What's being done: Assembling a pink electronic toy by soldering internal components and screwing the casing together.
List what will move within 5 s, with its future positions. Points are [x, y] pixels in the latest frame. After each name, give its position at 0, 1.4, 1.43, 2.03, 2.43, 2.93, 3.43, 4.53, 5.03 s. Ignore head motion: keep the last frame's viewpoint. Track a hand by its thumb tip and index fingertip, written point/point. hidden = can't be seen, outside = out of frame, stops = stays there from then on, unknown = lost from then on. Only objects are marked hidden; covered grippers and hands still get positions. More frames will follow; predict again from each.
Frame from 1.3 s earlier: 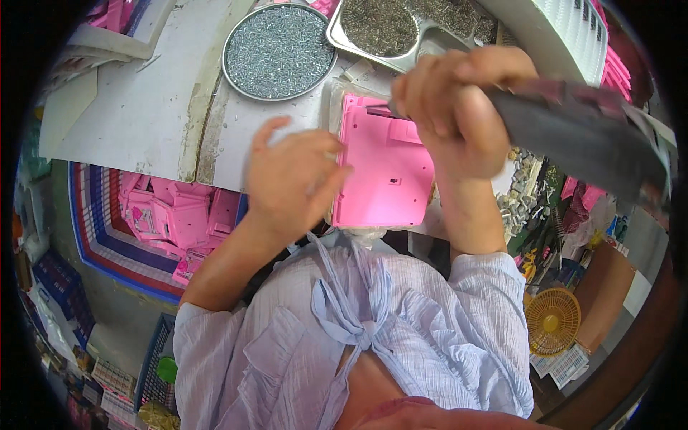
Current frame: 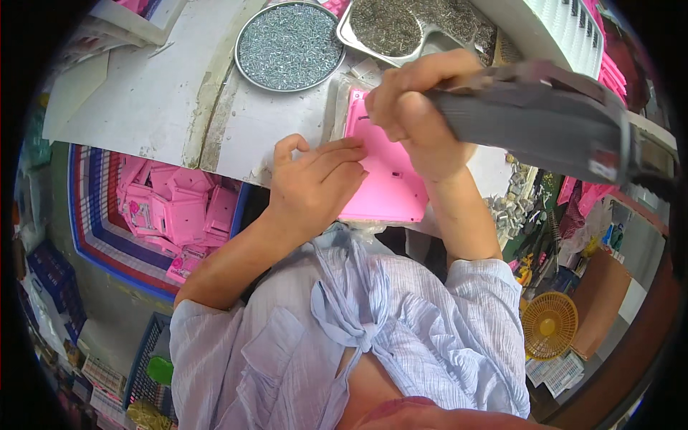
gray electric screwdriver: [521, 120] [524, 217] [522, 216] [466, 256] [490, 268] [465, 287] [572, 249] [593, 268] [590, 189]
pink plastic toy casing: [387, 161] [387, 161] [387, 161] [387, 161] [387, 161] [387, 161] [398, 163] [381, 142] [169, 231]
left hand: [358, 174]/[353, 173] [312, 95]/[306, 71] [303, 81]/[296, 64] [311, 109]/[301, 101] [337, 204]/[339, 195] [339, 221]/[366, 186] [369, 198]/[398, 175] [336, 126]/[333, 96] [154, 224]/[146, 237]
right hand: [390, 98]/[404, 81] [479, 228]/[481, 168] [467, 225]/[471, 168] [341, 208]/[361, 195] [437, 286]/[433, 217] [362, 271]/[379, 243] [535, 221]/[544, 195] [580, 260]/[587, 224] [560, 170]/[556, 143]

